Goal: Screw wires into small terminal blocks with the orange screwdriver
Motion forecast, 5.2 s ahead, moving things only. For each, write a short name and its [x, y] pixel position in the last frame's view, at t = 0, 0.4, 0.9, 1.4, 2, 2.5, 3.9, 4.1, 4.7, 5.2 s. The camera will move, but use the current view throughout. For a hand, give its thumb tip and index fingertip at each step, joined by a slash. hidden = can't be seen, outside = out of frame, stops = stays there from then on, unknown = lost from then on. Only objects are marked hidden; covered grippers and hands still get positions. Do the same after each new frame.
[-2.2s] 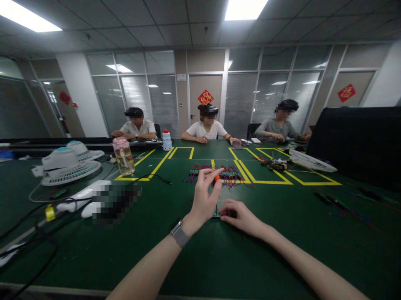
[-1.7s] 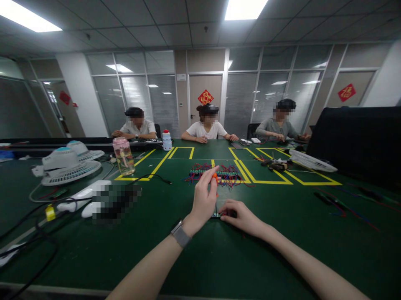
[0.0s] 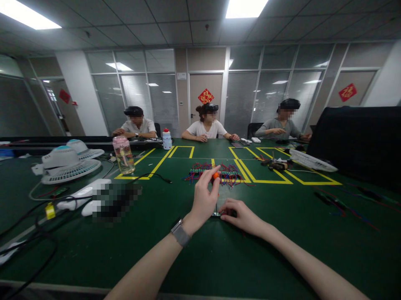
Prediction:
orange screwdriver: [217, 186] [217, 186] [217, 186] [217, 186] [217, 185] [216, 188] [215, 187] [215, 185] [218, 187] [232, 186]
left hand: [218, 178]/[223, 167] [219, 178]/[224, 167] [223, 180]/[225, 172] [221, 179]/[224, 173] [218, 178]/[223, 168] [222, 179]/[223, 172] [217, 177]/[222, 168] [215, 178]/[216, 166] [218, 181]/[223, 171] [231, 190]/[239, 180]

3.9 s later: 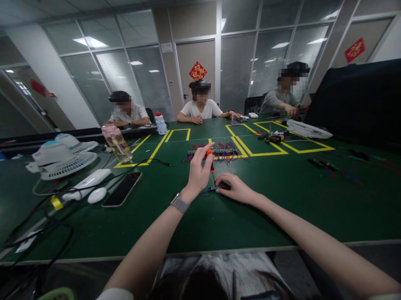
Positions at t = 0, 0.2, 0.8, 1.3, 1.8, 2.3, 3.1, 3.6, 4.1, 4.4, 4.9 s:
orange screwdriver: [211, 163] [211, 162] [214, 163] [227, 161] [211, 157] [209, 158] [206, 157] [207, 157] [208, 158] [208, 158] [206, 160]
left hand: [212, 154]/[217, 145] [211, 155]/[211, 144] [214, 158]/[218, 147] [226, 165]/[234, 155] [209, 157]/[214, 149] [206, 158]/[209, 147] [204, 151]/[207, 143] [205, 150]/[209, 142] [209, 150]/[213, 143] [206, 149]/[211, 140] [209, 151]/[210, 145]

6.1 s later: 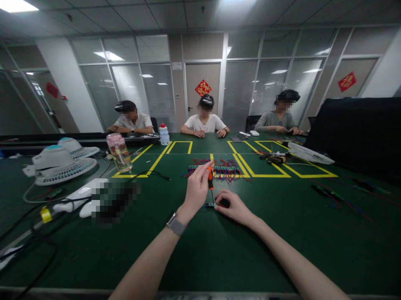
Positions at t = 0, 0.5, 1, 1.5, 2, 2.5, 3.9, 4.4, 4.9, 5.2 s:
left hand: [209, 171]/[215, 163] [211, 170]/[212, 164] [209, 171]/[212, 160] [209, 170]/[213, 163] [212, 171]/[212, 169] [211, 171]/[211, 163] [213, 175]/[208, 171] [214, 170]/[216, 165] [213, 175]/[215, 162] [216, 178]/[220, 162]

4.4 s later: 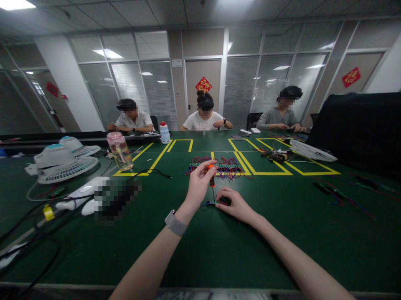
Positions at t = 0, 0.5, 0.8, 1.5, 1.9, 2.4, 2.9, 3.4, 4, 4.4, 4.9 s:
orange screwdriver: [212, 178] [214, 179] [217, 177] [218, 176] [220, 176] [220, 176] [222, 179] [220, 177] [220, 176] [219, 176] [216, 175]
left hand: [214, 167]/[216, 163] [214, 173]/[215, 160] [217, 176]/[220, 160] [220, 177]/[222, 165] [223, 179]/[223, 167] [222, 178]/[222, 168] [225, 180]/[225, 170] [221, 177]/[221, 167] stops

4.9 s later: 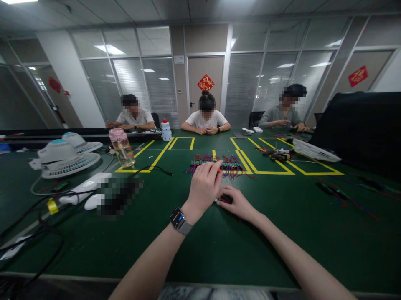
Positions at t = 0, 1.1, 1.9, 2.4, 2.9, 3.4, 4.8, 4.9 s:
left hand: [221, 173]/[223, 162] [214, 166]/[218, 160] [212, 166]/[215, 156] [218, 170]/[220, 162] [216, 168]/[218, 162] [211, 167]/[217, 158] [215, 167]/[218, 160] [218, 169]/[217, 163]

